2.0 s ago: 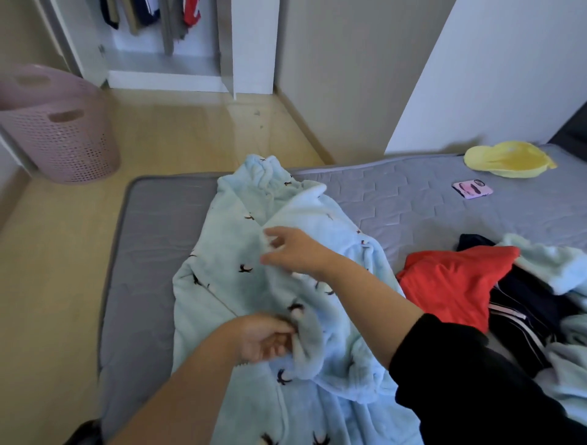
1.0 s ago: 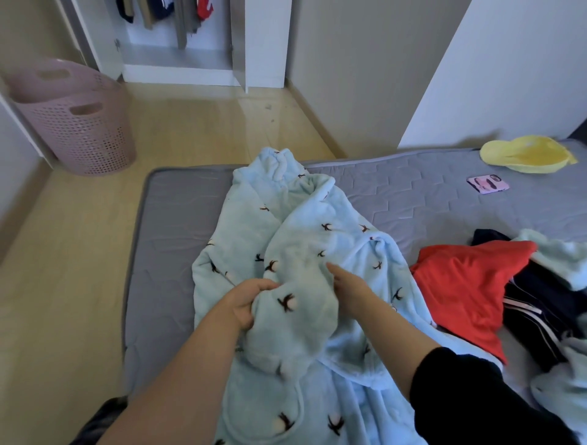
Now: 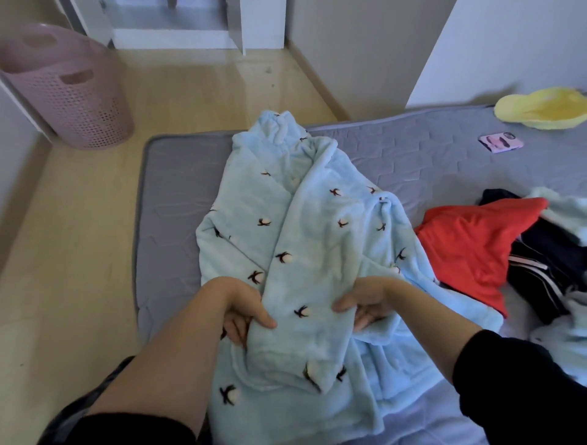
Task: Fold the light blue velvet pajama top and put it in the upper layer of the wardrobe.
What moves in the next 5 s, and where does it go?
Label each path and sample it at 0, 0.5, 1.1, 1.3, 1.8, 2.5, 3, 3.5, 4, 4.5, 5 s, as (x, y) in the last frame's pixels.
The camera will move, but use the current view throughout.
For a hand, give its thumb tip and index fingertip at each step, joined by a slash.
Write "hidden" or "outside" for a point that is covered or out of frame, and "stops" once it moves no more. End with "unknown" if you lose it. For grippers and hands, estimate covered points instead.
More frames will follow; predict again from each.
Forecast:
light blue velvet pajama top: (312, 275) (306, 267) (305, 250) (303, 247) (296, 237) (290, 232) (311, 249) (318, 271) (324, 292) (320, 293) (302, 277)
left hand: (277, 329)/(265, 335) (299, 247)/(294, 220) (293, 222)/(280, 211) (289, 219)/(282, 211) (283, 219)/(281, 215) (233, 165)/(216, 168) (235, 212)/(239, 214) (264, 205)/(264, 195) (298, 266)/(301, 244) (279, 259)/(269, 273) (257, 216)/(245, 199)
right hand: (332, 310)/(336, 313) (362, 232)/(359, 237) (385, 192)/(393, 195) (354, 160)/(359, 170) (304, 170)/(310, 156) (318, 148)/(327, 157) (364, 184)/(354, 180) (357, 199)/(360, 197) (358, 232)/(352, 231) (342, 249)/(341, 252) (315, 204)/(304, 185)

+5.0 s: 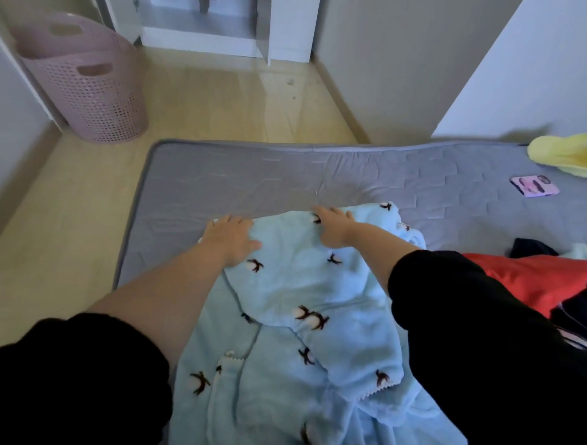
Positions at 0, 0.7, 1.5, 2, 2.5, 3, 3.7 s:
light blue velvet pajama top: (303, 317) (304, 289) (328, 292) (323, 306) (319, 305) (313, 297) (310, 298)
left hand: (260, 241)/(249, 220) (243, 199)/(241, 199) (236, 288)/(235, 279) (232, 347)/(248, 322) (299, 260)/(299, 232) (269, 273)/(258, 247) (237, 260)/(217, 240)
right hand: (326, 234)/(316, 211) (365, 195)/(359, 192) (412, 277)/(405, 271) (369, 346)/(373, 340) (318, 265)/(321, 236) (355, 259)/(358, 241) (393, 263)/(395, 253)

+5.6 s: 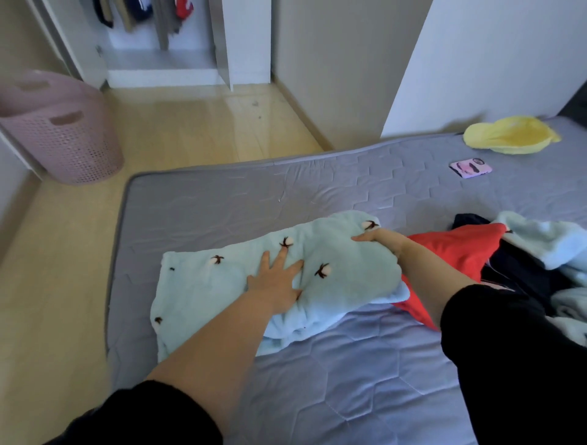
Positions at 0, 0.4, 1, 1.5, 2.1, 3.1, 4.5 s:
light blue velvet pajama top: (280, 284) (338, 197) (224, 301) (240, 290) (245, 286) (246, 286) (231, 293)
left hand: (302, 289)/(302, 258) (296, 164)/(301, 166) (96, 308)/(123, 307) (162, 326)/(153, 316) (132, 292)/(117, 292) (107, 277)/(104, 301) (221, 311)/(232, 276)
right hand: (348, 247)/(346, 250) (353, 76)/(354, 79) (168, 230)/(185, 238) (225, 298)/(212, 266) (190, 273)/(198, 244) (187, 299)/(192, 264) (300, 292)/(307, 268)

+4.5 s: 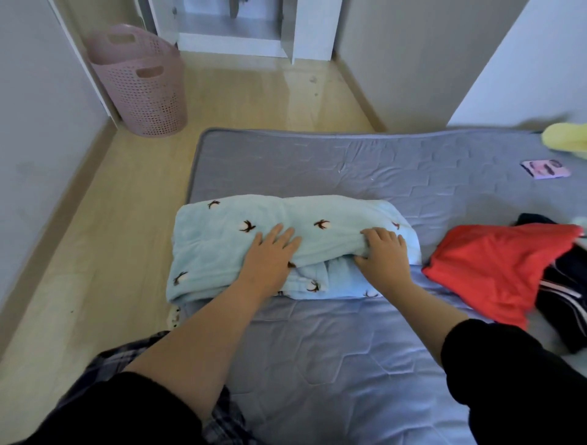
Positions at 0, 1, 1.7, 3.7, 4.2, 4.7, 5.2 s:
light blue velvet pajama top: (293, 246) (293, 251) (292, 253) (303, 253) (332, 237) (351, 239) (342, 247)
left hand: (284, 260)/(297, 231) (265, 262)/(271, 266) (243, 234)/(243, 237) (280, 191)/(276, 184) (365, 205)/(354, 191) (398, 252)/(389, 248) (365, 248)/(385, 240)
right hand: (357, 257)/(366, 236) (399, 284)/(389, 278) (293, 245)/(299, 219) (278, 233)/(272, 236) (335, 278)/(329, 273) (393, 170)/(397, 172) (395, 173)/(373, 193)

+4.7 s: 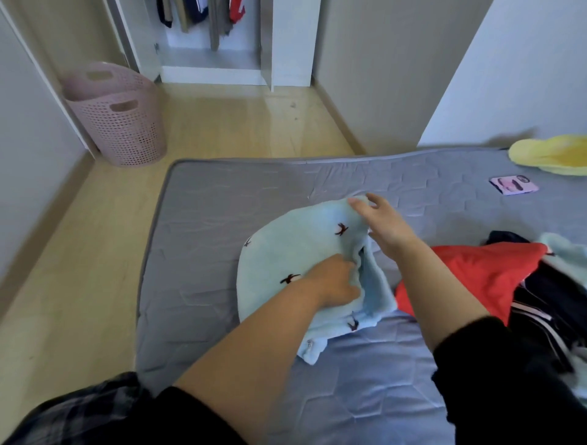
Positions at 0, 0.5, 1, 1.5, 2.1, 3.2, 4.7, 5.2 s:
light blue velvet pajama top: (310, 271) (302, 278) (316, 279) (314, 288) (318, 284) (311, 287) (165, 201) (52, 109)
left hand: (356, 283)/(349, 278) (322, 281)/(344, 270) (289, 246)/(297, 223) (317, 271)/(313, 239) (315, 269)/(308, 239) (314, 271)/(307, 241) (139, 212)/(174, 224) unknown
right hand: (346, 199)/(355, 199) (352, 201)/(335, 220) (335, 228)/(341, 232) (342, 251)/(358, 266) (371, 283)/(365, 289) (340, 278)/(343, 290) (169, 202)/(176, 193) (83, 134)/(65, 116)

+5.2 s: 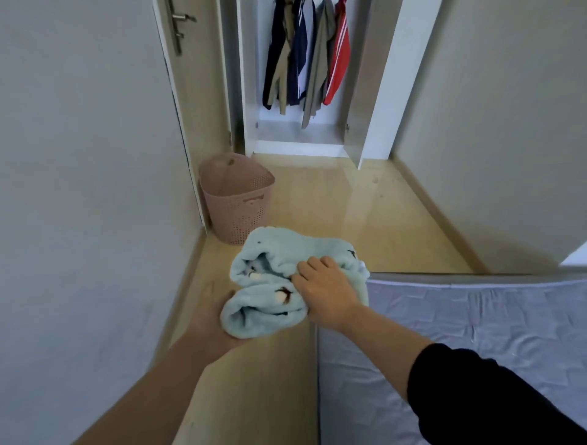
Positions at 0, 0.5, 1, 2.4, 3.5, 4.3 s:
light blue velvet pajama top: (289, 280) outside outside outside outside outside
right hand: (312, 305)/(305, 292) (375, 30)/(361, 10) outside outside outside outside

